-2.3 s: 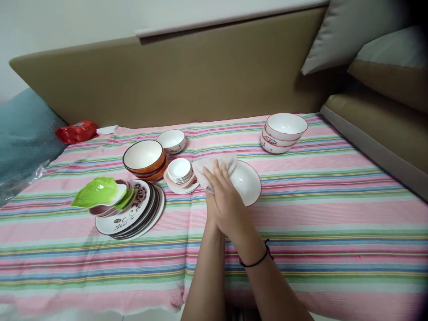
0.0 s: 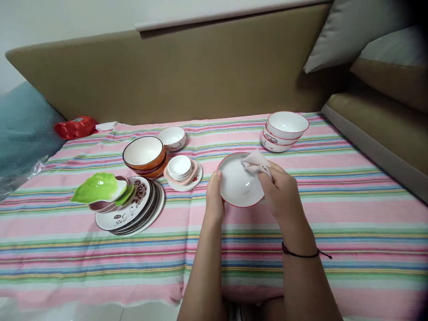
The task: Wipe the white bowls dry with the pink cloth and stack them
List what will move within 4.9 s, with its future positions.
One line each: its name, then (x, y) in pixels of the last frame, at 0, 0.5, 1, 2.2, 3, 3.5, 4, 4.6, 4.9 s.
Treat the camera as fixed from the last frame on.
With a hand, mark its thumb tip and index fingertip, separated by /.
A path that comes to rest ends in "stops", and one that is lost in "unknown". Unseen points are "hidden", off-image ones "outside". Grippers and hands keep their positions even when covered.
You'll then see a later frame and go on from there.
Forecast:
pink cloth: (256, 164) (254, 162) (243, 170) (256, 161) (250, 186) (257, 197) (254, 202) stops
white bowl with red rim: (241, 180) (232, 170) (223, 172) (235, 169) (208, 161) (213, 163) (220, 165) (235, 171) (237, 174)
left hand: (220, 169)/(229, 165) (204, 166)/(220, 160) (201, 170)/(206, 162) (231, 177)/(223, 166) (198, 167)/(195, 160) (204, 167)/(201, 159) (211, 168)/(208, 160) (229, 171)/(231, 174) (232, 173)/(236, 178)
right hand: (260, 173)/(251, 179) (256, 171)/(247, 177) (239, 177)/(242, 193) (258, 172)/(247, 165) (258, 173)/(248, 175) (269, 181)/(276, 173) (252, 175)/(249, 180) (226, 193)/(247, 153) (236, 209)/(235, 152)

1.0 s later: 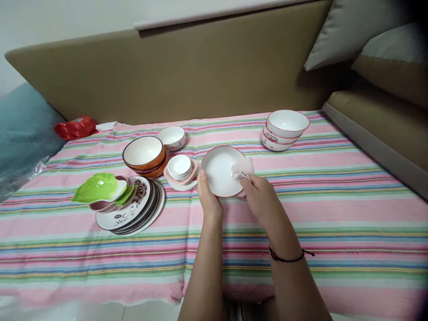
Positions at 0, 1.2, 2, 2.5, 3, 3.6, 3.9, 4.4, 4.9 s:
pink cloth: (243, 169) (257, 160) (250, 185) (257, 196) (257, 200) stops
white bowl with red rim: (224, 171) (235, 169) (208, 161) (214, 162) (221, 164) (236, 171) (238, 175) (282, 122) (291, 103)
left hand: (202, 169)/(206, 162) (232, 176)/(224, 166) (198, 167)/(195, 159) (204, 167)/(201, 158) (211, 167)/(208, 159) (230, 170)/(232, 173) (232, 173)/(237, 177) (235, 185)/(233, 180) (237, 194)/(237, 191)
right hand: (240, 176)/(243, 192) (259, 171)/(247, 165) (259, 172)/(248, 174) (269, 180)/(277, 172) (253, 175)/(250, 180) (226, 192)/(248, 152) (237, 208)/(235, 151) (277, 146)/(277, 92) (282, 91)/(296, 78)

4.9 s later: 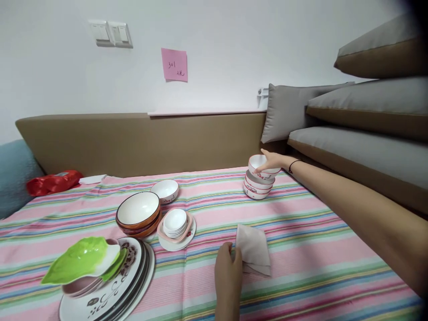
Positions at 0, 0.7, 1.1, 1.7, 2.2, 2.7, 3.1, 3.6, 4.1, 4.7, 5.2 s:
white bowl with red rim: (165, 191) (165, 191) (165, 191) (165, 191) (165, 191) (165, 191) (165, 191) (165, 191) (169, 190) (236, 216) (257, 224)
left hand: (237, 248)/(236, 245) (237, 249)/(238, 249) (237, 248)/(237, 247) (224, 249)/(226, 244) (192, 240)/(186, 226) (190, 241)/(184, 227) (188, 238)/(187, 228) (191, 193)/(185, 190) (189, 182)/(184, 178) (254, 222)/(251, 200) (219, 224)/(223, 222)
right hand: (256, 160)/(262, 152) (255, 166)/(257, 164) (251, 166)/(259, 157) (284, 236)/(282, 227) (240, 242)/(237, 245) (236, 253)/(230, 245) (234, 252)/(229, 247) (234, 251)/(230, 244) (235, 248)/(230, 241) (269, 215)/(257, 205) (282, 221)/(266, 213)

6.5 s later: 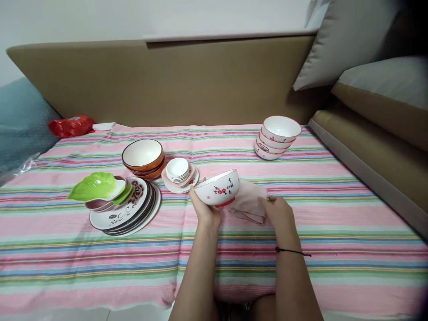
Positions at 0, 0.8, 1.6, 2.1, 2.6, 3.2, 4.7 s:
pink cloth: (249, 201) (253, 194) (260, 178) (260, 182) (264, 186) (261, 184) (263, 191)
white bowl with red rim: (218, 190) (217, 188) (232, 185) (234, 184) (236, 178) (224, 178) (234, 181)
left hand: (197, 184)/(206, 181) (196, 183)/(204, 180) (202, 179)/(209, 171) unknown
right hand: (259, 198)/(264, 199) (258, 183)/(255, 189) (257, 179)/(245, 173) (259, 182)/(252, 170) (265, 180)/(258, 170) (269, 180)/(259, 171) (258, 176)/(249, 169)

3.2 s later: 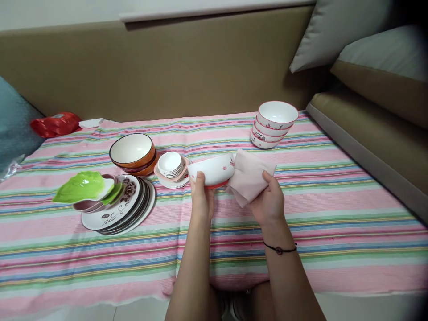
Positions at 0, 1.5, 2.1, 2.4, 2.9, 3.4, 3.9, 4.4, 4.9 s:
pink cloth: (250, 177) (248, 183) (247, 184) (246, 185) (253, 191) (256, 188) (259, 186) (250, 204) (238, 188)
white bowl with red rim: (212, 171) (220, 174) (218, 175) (219, 174) (230, 174) (223, 173) (235, 174) (227, 203) (210, 181)
left hand: (198, 169)/(197, 158) (203, 168)/(211, 159) (216, 171)/(198, 159) (226, 174)/(196, 159) (211, 173)/(199, 154) (229, 181)/(201, 154) (204, 172)/(211, 160) (191, 174)/(209, 189) (183, 175)/(191, 181)
right hand: (263, 171)/(254, 161) (252, 167)/(243, 160) (256, 168)/(245, 162) (253, 169)/(241, 163) (262, 170)/(247, 161) unknown

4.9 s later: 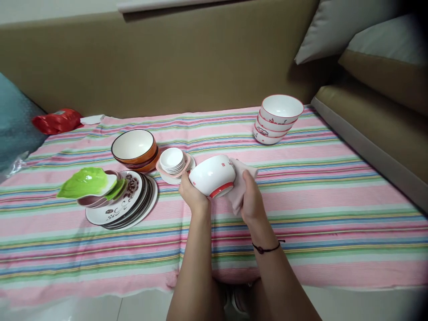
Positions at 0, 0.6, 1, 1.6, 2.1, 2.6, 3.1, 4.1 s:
pink cloth: (241, 183) (244, 183) (270, 176) (229, 174) (242, 176) (239, 174) (228, 170) (231, 180)
white bowl with red rim: (213, 177) (204, 177) (207, 176) (210, 179) (216, 178) (210, 177) (206, 177) (210, 176)
left hand: (185, 170)/(193, 176) (181, 174)/(184, 176) (188, 173)/(190, 165) (194, 171)/(200, 171) (190, 171)/(196, 172) (188, 172)/(190, 171) stops
right hand: (244, 167)/(232, 160) (253, 175)/(242, 166) (286, 171)/(271, 165) (215, 190)/(210, 164) (246, 171)/(243, 154) (240, 172)/(239, 161) (231, 182)/(222, 177) (229, 182)/(226, 177)

